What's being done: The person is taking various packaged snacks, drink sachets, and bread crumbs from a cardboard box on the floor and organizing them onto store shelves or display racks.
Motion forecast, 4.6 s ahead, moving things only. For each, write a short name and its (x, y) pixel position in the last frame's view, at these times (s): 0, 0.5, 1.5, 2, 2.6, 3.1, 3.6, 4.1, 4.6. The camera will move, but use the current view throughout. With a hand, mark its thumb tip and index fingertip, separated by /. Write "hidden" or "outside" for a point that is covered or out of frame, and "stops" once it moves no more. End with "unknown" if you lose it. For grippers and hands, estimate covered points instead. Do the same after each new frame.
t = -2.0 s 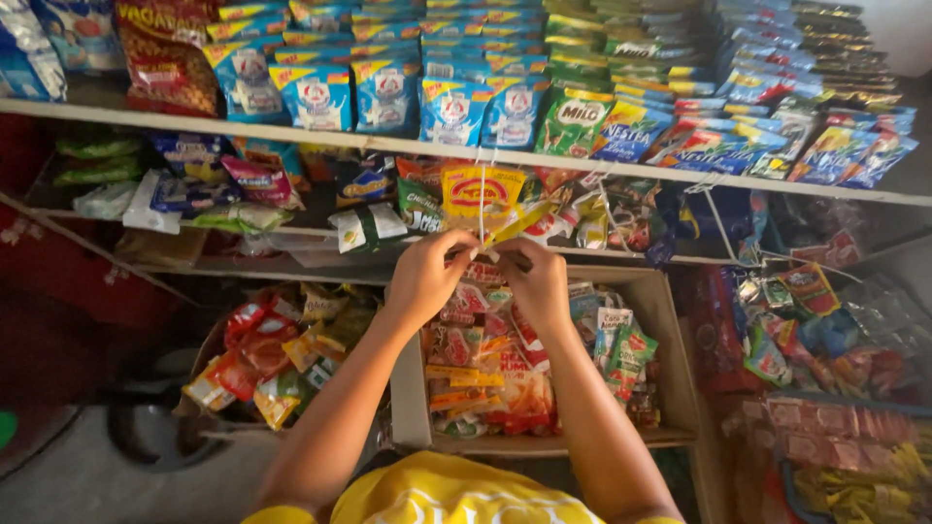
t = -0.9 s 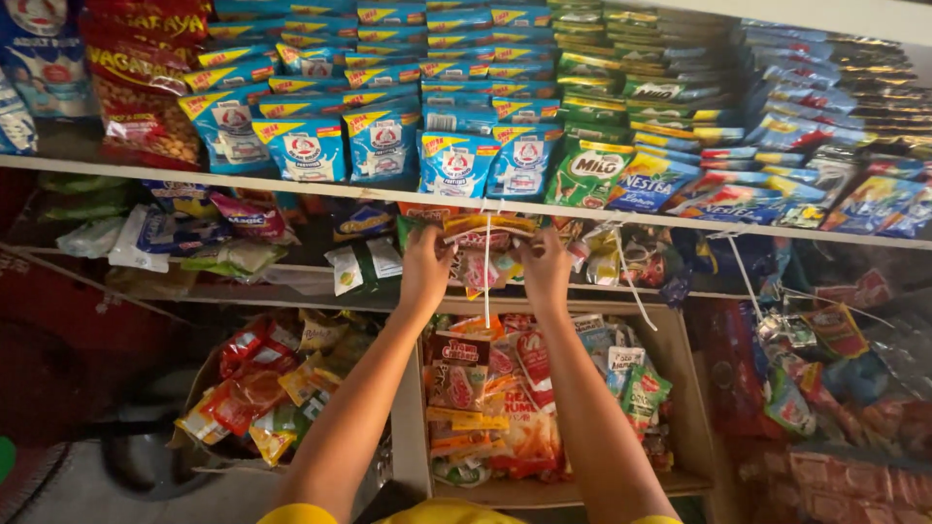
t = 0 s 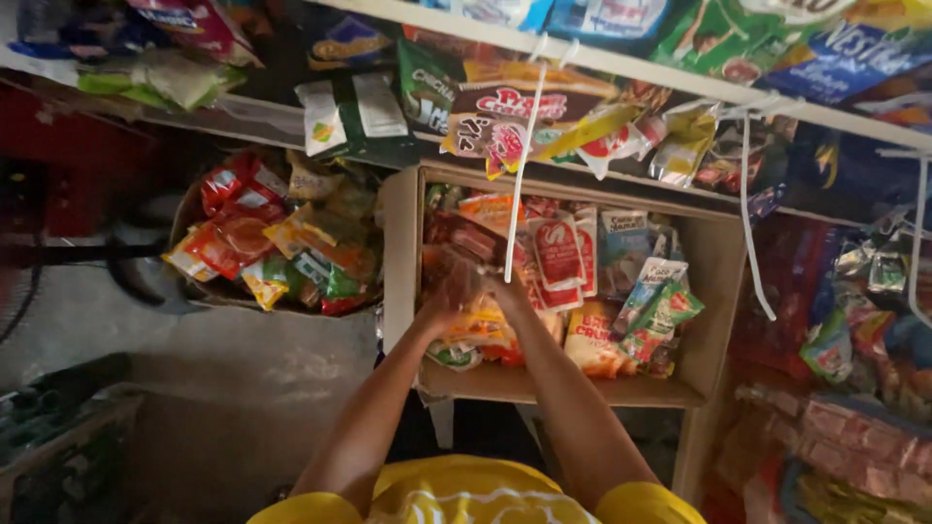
brown Prawn Crackers packet: (472, 259) (480, 264) (493, 303) (507, 176) (508, 72) (482, 87) stops
orange Prawn Crackers packet: (492, 218) (492, 218) (492, 218) (492, 218) (492, 218) (482, 217) (463, 239) (479, 286) (468, 312)
left hand: (473, 289)/(469, 257) (472, 249)/(453, 210) (482, 241)/(477, 220) (453, 162)/(431, 133) (463, 83)/(425, 31) (457, 254)/(450, 235) (460, 271)/(443, 249) (457, 317)/(455, 286) (431, 274)/(427, 254)
right hand: (485, 274)/(487, 266) (501, 278)/(494, 257) (541, 246)/(543, 238) (567, 182)/(580, 169) (571, 92)/(599, 69) (510, 257)/(513, 234) (501, 309)/(475, 272) (521, 270)/(516, 260) (525, 261)/(525, 261)

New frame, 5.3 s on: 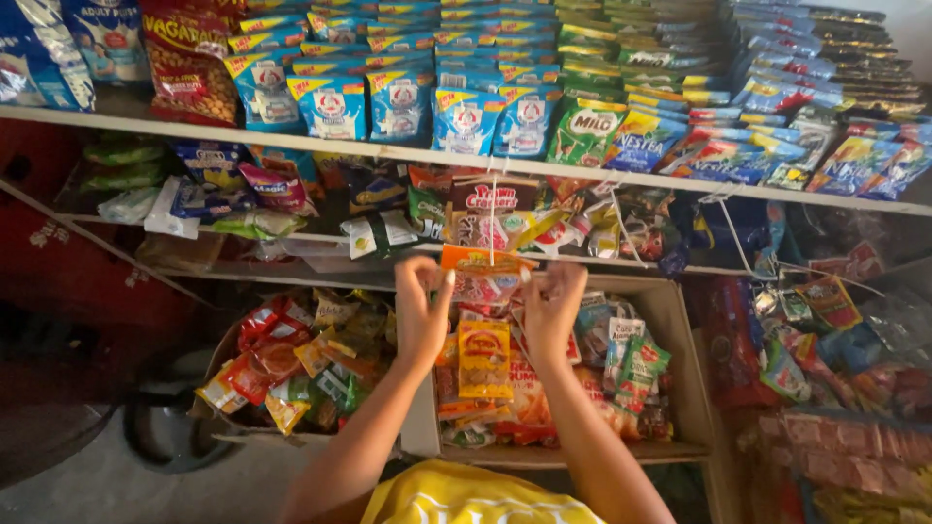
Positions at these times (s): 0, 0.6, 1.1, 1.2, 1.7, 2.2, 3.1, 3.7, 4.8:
orange Prawn Crackers packet: (485, 281) (491, 212) (480, 204) stops
yellow snack packet with red logo: (484, 358) (484, 358) (484, 358) (478, 344) (474, 357) (469, 345) (466, 320) (465, 261) (475, 223)
orange Prawn Crackers packet: (449, 378) (449, 378) (449, 378) (449, 378) (449, 378) (449, 378) (449, 378) (449, 378) (445, 402)
left hand: (454, 275)/(438, 266) (478, 221)/(471, 194) (458, 293)/(451, 283) (461, 319)/(450, 307) (471, 363)/(456, 360) (450, 345)/(445, 341) (451, 271)/(451, 271) (453, 273)/(444, 253) (449, 404)/(444, 385)
right hand: (522, 283)/(541, 263) (499, 230)/(510, 192) (525, 303)/(523, 294) (512, 334)/(508, 325) (491, 364)/(493, 350) (488, 337)/(481, 336) (511, 286)/(502, 282) (484, 291)/(490, 266) (485, 406)/(485, 391)

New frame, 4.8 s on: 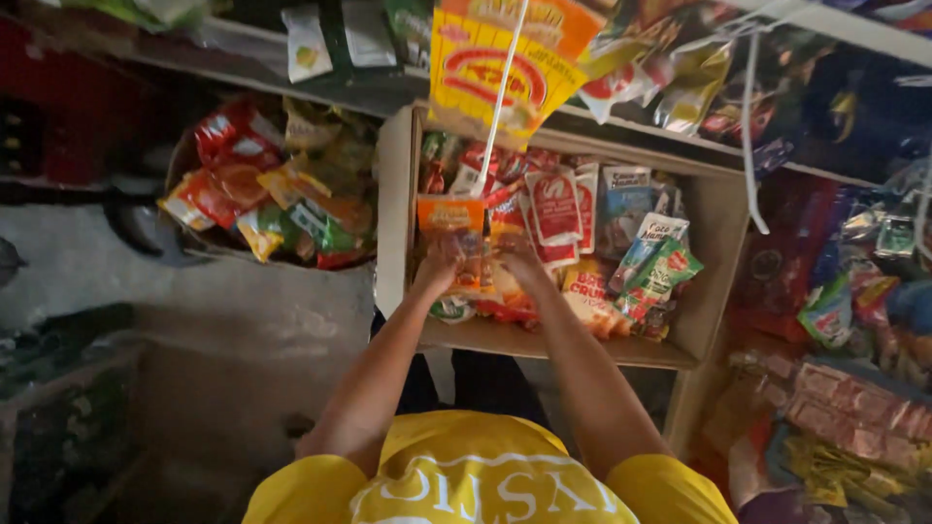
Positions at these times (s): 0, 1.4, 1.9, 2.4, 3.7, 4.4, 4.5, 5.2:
orange Prawn Crackers packet: (453, 240) (527, 289) (522, 235) (514, 135) stops
brown Prawn Crackers packet: hidden (477, 337) (477, 337) (477, 337) (466, 260) (468, 246) (466, 246) (481, 269)
left hand: (458, 250)/(454, 228) (485, 172)/(489, 145) (494, 143)/(494, 123) (470, 123)/(437, 89) (441, 242)/(438, 223) (474, 274)/(452, 258) (480, 275)/(461, 254) (474, 231)/(468, 193)
right hand: (497, 252)/(499, 234) (584, 196)/(581, 180) (585, 158)/(581, 142) (600, 160)/(637, 135) (510, 252)/(508, 231) (473, 275)/(488, 258) (476, 274)/(477, 268) (498, 308)/(504, 260)

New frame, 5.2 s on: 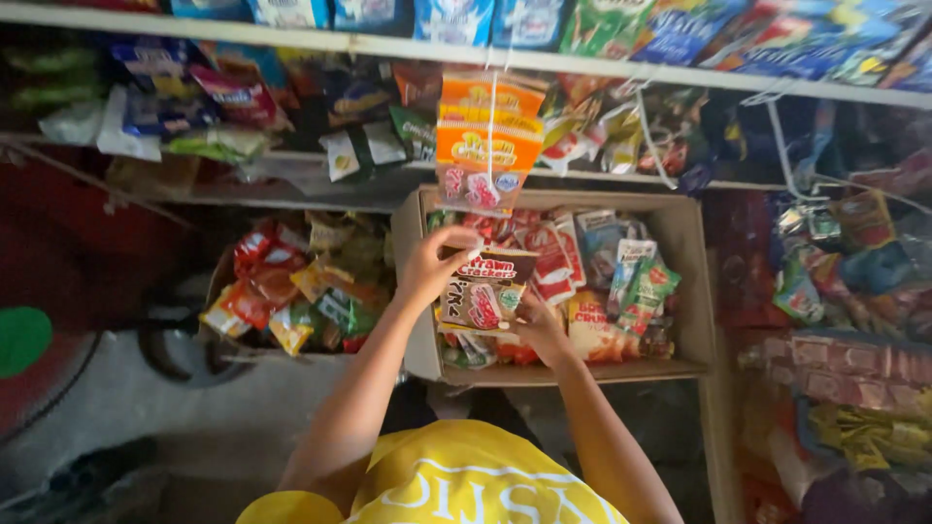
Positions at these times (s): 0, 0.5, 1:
brown Prawn Crackers packet: (485, 288) (508, 244) (504, 227)
left hand: (474, 249)/(467, 227) (489, 201)/(483, 190) (490, 180)/(478, 170)
right hand: (504, 328)/(502, 289) (548, 222)/(537, 207) (543, 202)/(539, 200)

